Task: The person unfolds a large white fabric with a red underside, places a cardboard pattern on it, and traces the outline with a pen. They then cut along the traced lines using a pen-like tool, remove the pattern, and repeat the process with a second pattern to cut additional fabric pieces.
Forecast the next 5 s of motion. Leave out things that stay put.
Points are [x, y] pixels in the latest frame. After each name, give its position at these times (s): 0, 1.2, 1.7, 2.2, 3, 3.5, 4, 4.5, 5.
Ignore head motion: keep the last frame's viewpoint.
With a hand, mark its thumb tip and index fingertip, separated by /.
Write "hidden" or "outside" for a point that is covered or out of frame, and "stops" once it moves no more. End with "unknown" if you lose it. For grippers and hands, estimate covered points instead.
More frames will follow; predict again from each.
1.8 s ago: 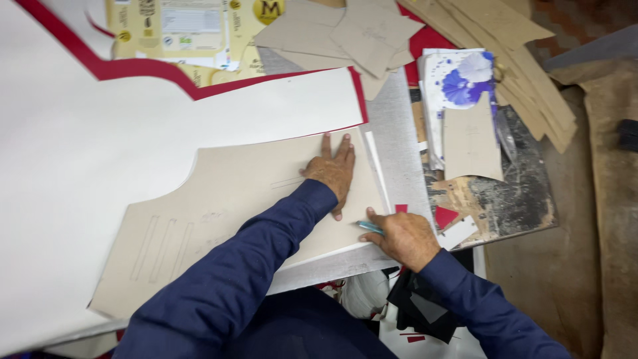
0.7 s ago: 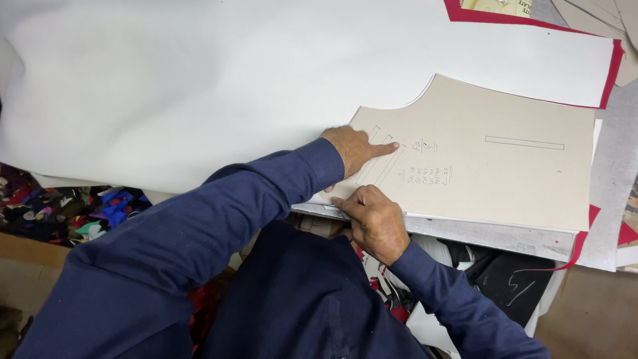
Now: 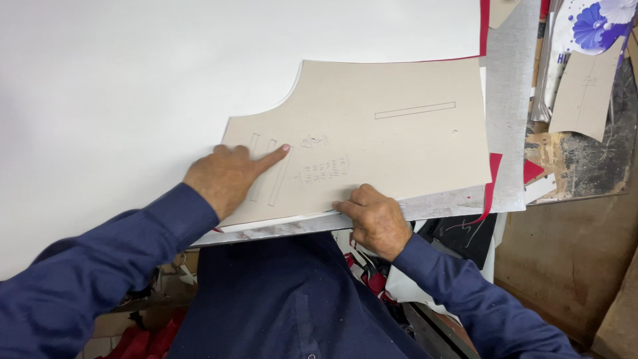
teal-handled cutting knife: hidden [412, 215] [542, 208] outside [468, 115] [463, 123] [459, 130] [471, 135] [370, 132]
large cardboard pattern: [359, 145] [359, 145] [359, 145] [359, 145] [360, 128] [361, 115] outside outside outside
white and red fabric panel: hidden hidden hidden hidden hidden hidden [341, 127] [347, 133] [306, 149]
long red and white fabric strip: [279, 219] [435, 174] [509, 178] [618, 2] outside stops
left hand: [249, 182]/[286, 150] [463, 307]/[514, 290] unknown
right hand: [360, 215]/[337, 203] [419, 213]/[415, 200] [540, 194]/[542, 196] outside [449, 113]/[465, 104] unknown

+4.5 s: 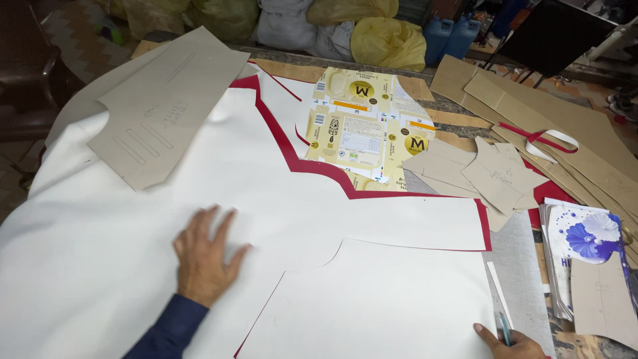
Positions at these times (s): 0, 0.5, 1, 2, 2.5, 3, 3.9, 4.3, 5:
teal-handled cutting knife: [505, 330] [398, 311] [437, 313] [403, 354] [438, 291] [357, 267] [400, 270] hidden hidden
large cardboard pattern: [169, 105] [169, 105] [169, 105] [169, 105] [169, 105] [169, 105] [169, 105] [169, 105] [113, 92]
large white fabric with red underside: [179, 239] [179, 239] [159, 245] [177, 241] [184, 245] [176, 244] stops
white and red fabric panel: [379, 304] [339, 317] [374, 323] [348, 341] [358, 348] [358, 348] [358, 348] [395, 344] [435, 192]
left hand: [247, 249]/[230, 212] [285, 307]/[279, 269] [294, 284]/[293, 263] [354, 252]/[346, 219] [364, 287]/[343, 223] [366, 291]/[342, 225] [364, 290]/[341, 223] [369, 274]/[344, 221] [117, 112]/[103, 101]
right hand: [476, 324]/[500, 341] [383, 312]/[394, 310] [415, 312]/[420, 307] [385, 356]/outside [435, 299]/[431, 284] [367, 269]/[356, 263] [390, 277]/[393, 272] outside/[441, 355] [473, 216]/[476, 195]

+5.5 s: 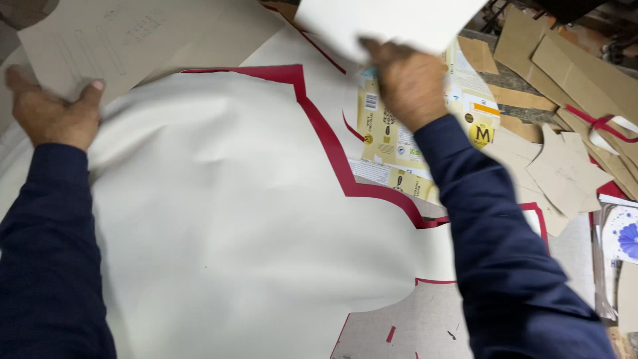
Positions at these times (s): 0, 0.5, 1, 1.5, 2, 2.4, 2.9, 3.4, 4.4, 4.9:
teal-handled cutting knife: hidden [522, 292] [570, 271] [617, 250] outside [623, 298] [600, 291] [556, 294] [541, 268] [572, 205]
large cardboard pattern: [110, 40] [159, 103] [211, 169] stops
large white fabric with red underside: [229, 219] [229, 219] [235, 240] [237, 270] [265, 290] [266, 307] outside [270, 339] [286, 348] [286, 348]
white and red fabric panel: [389, 22] [353, 104] stops
left hand: [87, 73]/[29, 57] [268, 348]/[261, 321] outside/[310, 318] outside/[311, 305] [326, 357]/[300, 312] outside/[302, 332] outside [415, 310]/[405, 264] [421, 268]/[409, 253] [448, 323]/[422, 267]
right hand: [384, 76]/[376, 50] [498, 277]/[504, 274] [525, 233]/[545, 236] [593, 238]/[587, 234] outside/[628, 256] [621, 265]/[609, 262] [581, 284]/[581, 280] [549, 292]/[564, 279] [528, 278]/[532, 269] [559, 211]/[562, 190]

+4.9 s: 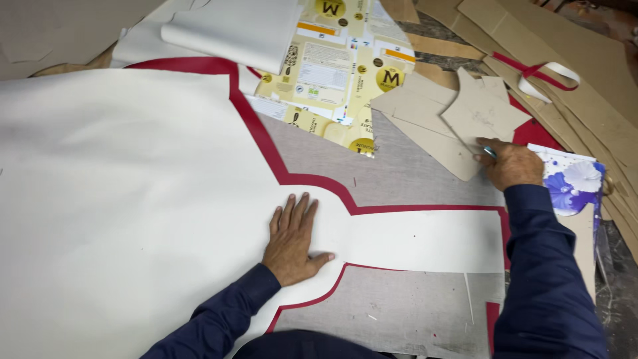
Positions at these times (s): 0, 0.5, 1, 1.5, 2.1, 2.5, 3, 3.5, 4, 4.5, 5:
teal-handled cutting knife: [488, 152] [381, 254] [362, 257] [376, 237] [340, 233] [354, 196] [372, 220] [353, 232] [365, 268] stops
small cardboard pattern with yellow printed back: [482, 113] [306, 237] [300, 238] [306, 231] [319, 260] [324, 253] [306, 240] [298, 243] [307, 236] [306, 238] [306, 241]
left hand: [332, 254]/[312, 199] [249, 187]/[289, 187] [288, 238]/[267, 199] [286, 236]/[261, 199] [257, 236]/[266, 211] [279, 279]/[280, 217] [275, 258]/[263, 198] [283, 293]/[281, 211] [284, 283]/[294, 214] [280, 293]/[296, 213] [283, 292]/[296, 216]
right hand: [474, 158]/[479, 137] [369, 245]/[362, 240] [341, 258]/[343, 254] [347, 242]/[351, 239] [307, 247]/[337, 202] [318, 231]/[356, 181] [344, 216]/[354, 203] [333, 242]/[342, 233] [368, 259]/[356, 248] [364, 258]/[356, 249] [371, 257]/[358, 248]

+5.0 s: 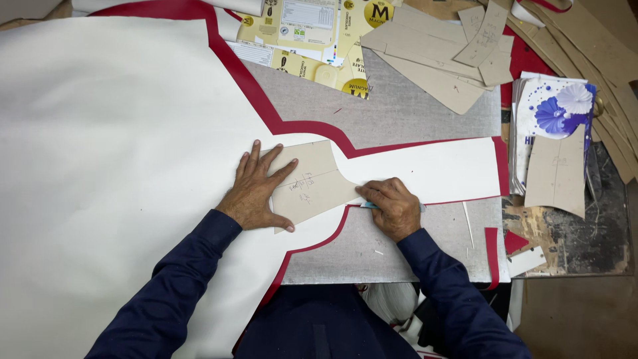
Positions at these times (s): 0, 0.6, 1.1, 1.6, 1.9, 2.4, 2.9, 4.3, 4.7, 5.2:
teal-handled cutting knife: [370, 205] [369, 206] [368, 206] [369, 209] [454, 145] [285, 149] [302, 150] [359, 186] [374, 191] [381, 198]
small cardboard pattern with yellow printed back: [309, 184] [309, 182] [304, 174] [304, 173] [304, 171] [299, 178] stops
left hand: [291, 237]/[295, 163] [293, 239]/[298, 162] [321, 222]/[330, 170] [323, 216]/[334, 176] [323, 216]/[335, 178] [323, 211]/[334, 181] [322, 216]/[333, 182] [348, 207]/[331, 167] [351, 204]/[330, 168] [349, 202]/[329, 167]
right hand: [374, 196]/[360, 188] [370, 198]/[361, 188] [371, 202]/[360, 188] [370, 201]/[361, 189] [429, 130]/[430, 120] [289, 150]/[277, 145] [317, 154]/[299, 148] [358, 190]/[351, 179] [372, 192]/[363, 185] [383, 201]/[376, 190]

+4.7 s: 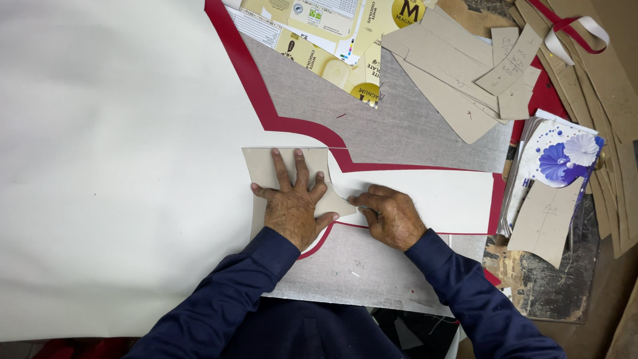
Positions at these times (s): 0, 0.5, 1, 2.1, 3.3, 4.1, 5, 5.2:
teal-handled cutting knife: [363, 208] [369, 217] [361, 220] [327, 218] [265, 211] [253, 264] [292, 237] [330, 228]
left hand: [337, 218]/[321, 174] [336, 216]/[320, 174] [336, 216]/[321, 170] [297, 152]/[319, 158] [322, 161]/[321, 152] [274, 200]/[320, 155] [280, 196]/[323, 151] [256, 227]/[315, 159]
right hand: [361, 209]/[352, 200] [370, 220]/[365, 207] [357, 225]/[360, 207] [320, 234]/[319, 209] [261, 214]/[263, 190] [249, 271]/[258, 245] [277, 246]/[258, 236] [312, 238]/[294, 227]

